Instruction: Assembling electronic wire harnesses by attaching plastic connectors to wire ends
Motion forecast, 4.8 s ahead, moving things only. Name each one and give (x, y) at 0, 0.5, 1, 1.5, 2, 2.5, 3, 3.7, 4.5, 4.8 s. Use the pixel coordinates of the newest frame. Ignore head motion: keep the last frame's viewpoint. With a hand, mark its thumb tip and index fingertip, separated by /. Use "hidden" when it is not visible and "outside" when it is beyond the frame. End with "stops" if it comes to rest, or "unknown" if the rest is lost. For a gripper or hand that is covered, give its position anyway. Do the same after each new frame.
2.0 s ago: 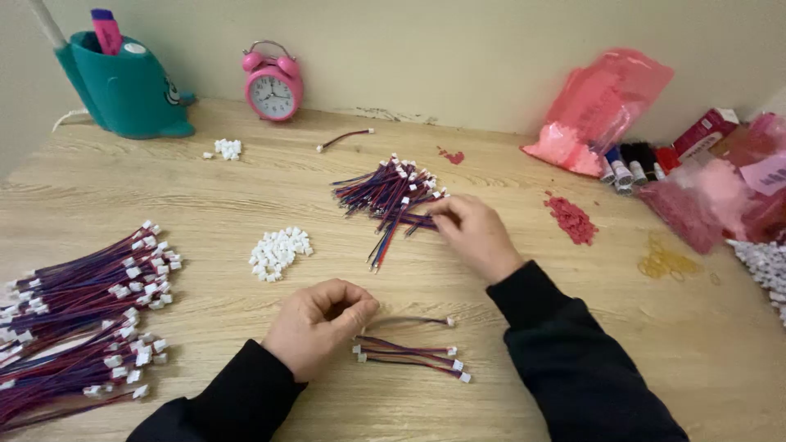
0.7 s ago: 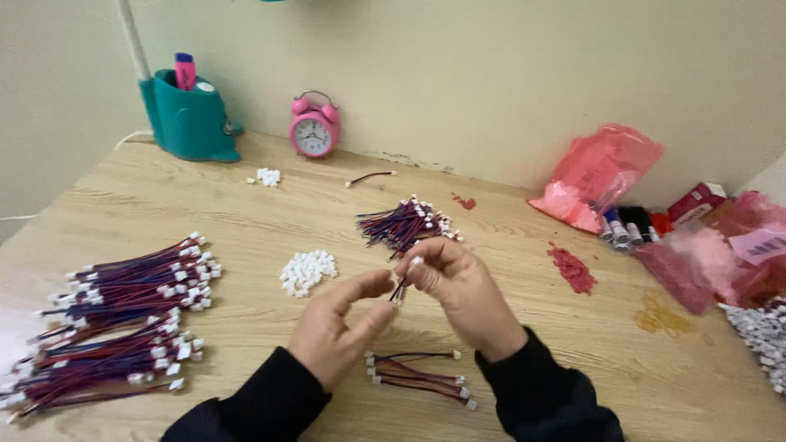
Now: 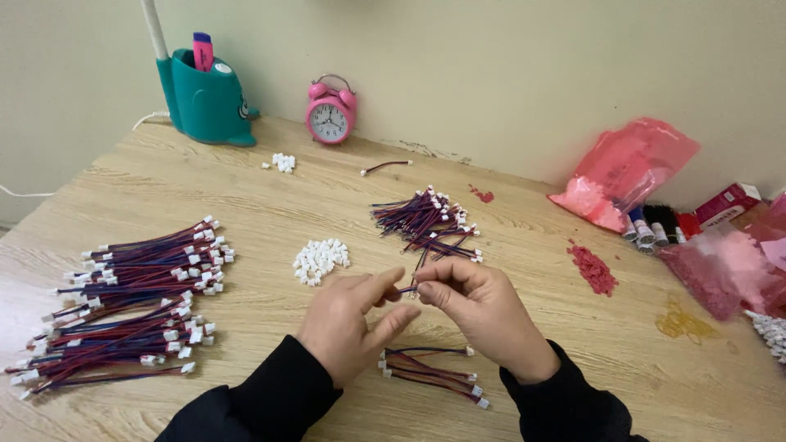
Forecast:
red and blue wire harness: (408, 290) (421, 280) (394, 300) (398, 288) (397, 292) (391, 282) (391, 290) stops
left hand: (416, 311)/(405, 272) (379, 289)/(385, 293) (389, 306)/(391, 306) (381, 286)/(386, 286) (385, 290)/(383, 291) (378, 280)/(382, 285) (384, 284)/(385, 289) (320, 267)/(328, 251) (331, 275)/(338, 264) (347, 281)/(343, 274)
right hand: (421, 289)/(417, 282) (461, 275)/(454, 265) (401, 296)/(397, 300) (414, 283)/(409, 292) (414, 285)/(410, 292) (402, 274)/(401, 287) (400, 290)/(392, 294) (406, 282)/(404, 288) (405, 280)/(402, 286) (402, 286)/(397, 293)

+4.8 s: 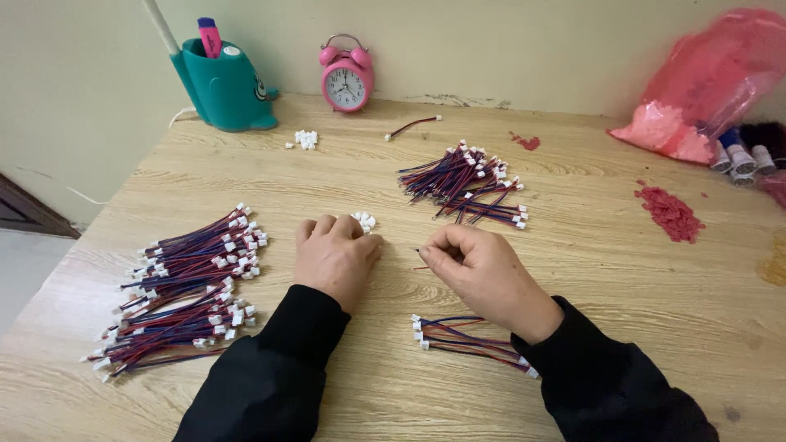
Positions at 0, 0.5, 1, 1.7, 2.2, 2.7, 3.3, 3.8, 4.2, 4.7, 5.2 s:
small white plastic connector: hidden hidden (411, 247) (412, 252) (414, 254) stops
left hand: (379, 253)/(375, 246) (384, 236)/(385, 232) (402, 245)/(411, 248) (406, 245)/(408, 250) (410, 250)/(411, 254) stops

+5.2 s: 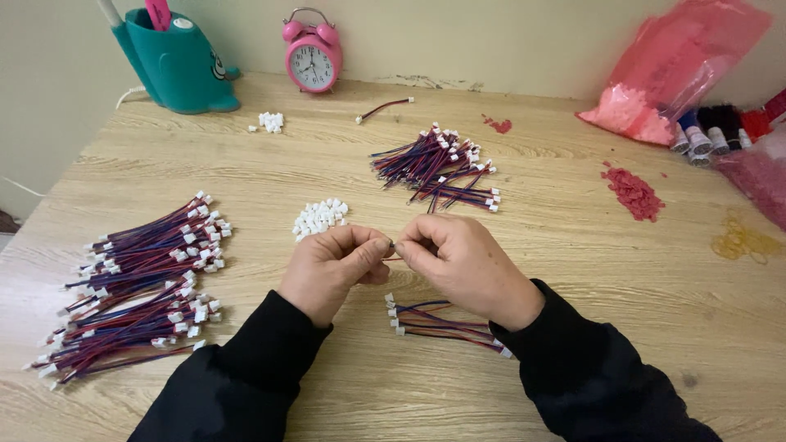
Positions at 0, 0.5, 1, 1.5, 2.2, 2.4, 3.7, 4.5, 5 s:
red and blue wire harness: (394, 250) (387, 238) (385, 235) (390, 236) (390, 240) (390, 235) (457, 300) stops
small white plastic connector: (389, 243) (380, 235) (372, 235) (378, 235) (383, 239) (384, 234) (418, 306) stops
left hand: (385, 241)/(386, 242) (373, 231)/(379, 240) (368, 232)/(368, 232) (369, 233)/(372, 225) (377, 238)/(376, 228) (378, 234)/(375, 225) (358, 267)/(364, 265) (418, 225)/(428, 226) (429, 208)/(440, 204)
right hand: (400, 246)/(404, 253) (390, 243)/(385, 246) (390, 245)/(395, 252) (396, 237)/(403, 246) (394, 234)/(399, 247) (393, 237)/(398, 244) (450, 213)/(439, 204) (471, 155)/(462, 151) (476, 159)/(475, 164)

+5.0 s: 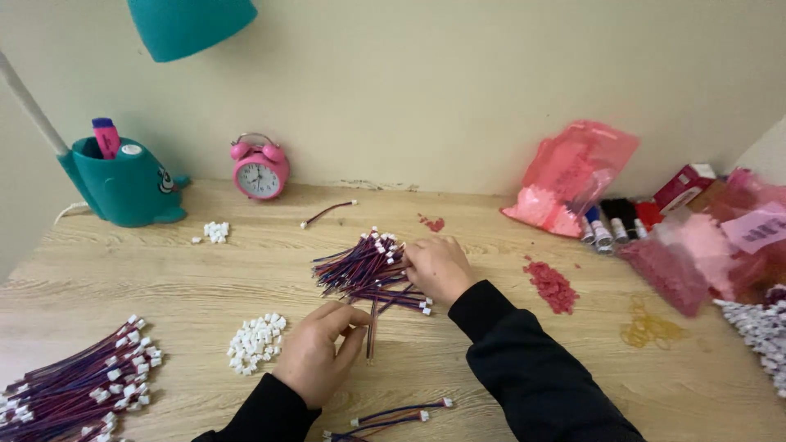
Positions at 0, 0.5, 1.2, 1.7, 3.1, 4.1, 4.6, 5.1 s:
red and blue wire harness: (400, 260) (373, 377) (421, 377) (369, 385) (357, 391) (364, 395) (357, 405) (354, 393)
left hand: (359, 328)/(370, 323) (386, 413)/(378, 353) (366, 388)/(373, 382) (362, 389)/(366, 386) (350, 385)/(351, 384) (294, 376)/(292, 368) (332, 378)/(343, 373) (339, 382)/(351, 374)
right hand: (410, 265)/(410, 268) (411, 363)/(400, 357) (475, 366)/(473, 346) (373, 390)/(373, 391) (364, 390)/(364, 391) (368, 386)/(367, 389) (362, 400)/(363, 405) (361, 401)/(366, 407)

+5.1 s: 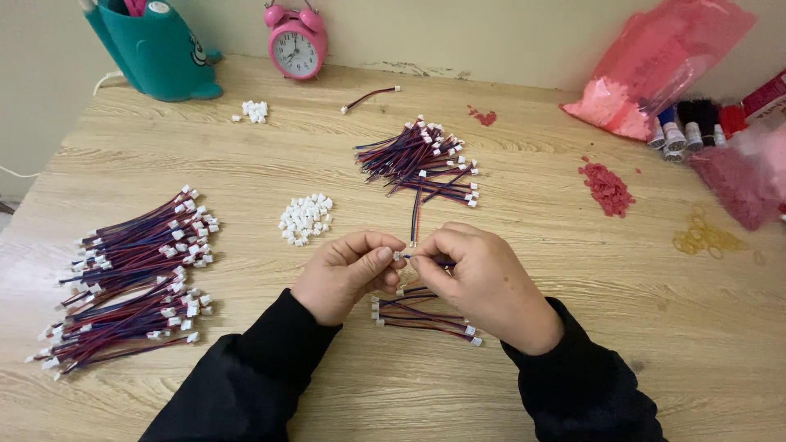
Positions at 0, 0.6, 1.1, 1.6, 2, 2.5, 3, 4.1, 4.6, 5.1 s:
right hand: (417, 260)/(421, 266) (420, 262)/(425, 269) (415, 260)/(417, 270) (411, 259)/(411, 264) (414, 263)/(415, 268) (411, 258)/(412, 264) (407, 253)/(403, 258) stops

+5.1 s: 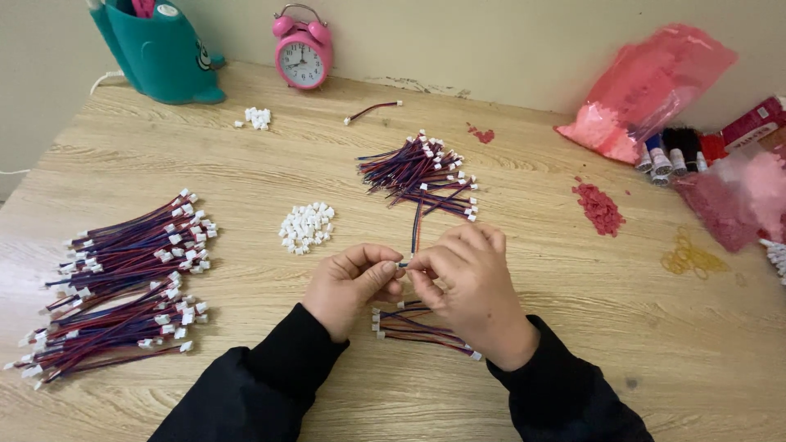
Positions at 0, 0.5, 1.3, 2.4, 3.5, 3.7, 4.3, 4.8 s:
red and blue wire harness: (405, 266) (436, 278) (442, 302) stops
small white plastic connector: (399, 265) (399, 272) (400, 305) (400, 305) hidden hidden hidden hidden
red and blue wire harness: hidden hidden (443, 205) (466, 174) (468, 259) (468, 262) (462, 257) (435, 272)
left hand: (392, 264)/(398, 258) (395, 272)/(397, 267) (396, 283)/(400, 285) (394, 283)/(397, 280) (455, 269)/(456, 267) (459, 273)/(465, 269) (424, 270)/(429, 268) (406, 279)/(408, 277)
right hand: (413, 266)/(412, 269) (436, 244)/(431, 241) (454, 223)/(465, 211) (490, 167)/(477, 162) (482, 265)/(465, 246) (475, 265)/(475, 276) (506, 244)/(498, 251) (437, 279)/(428, 262)

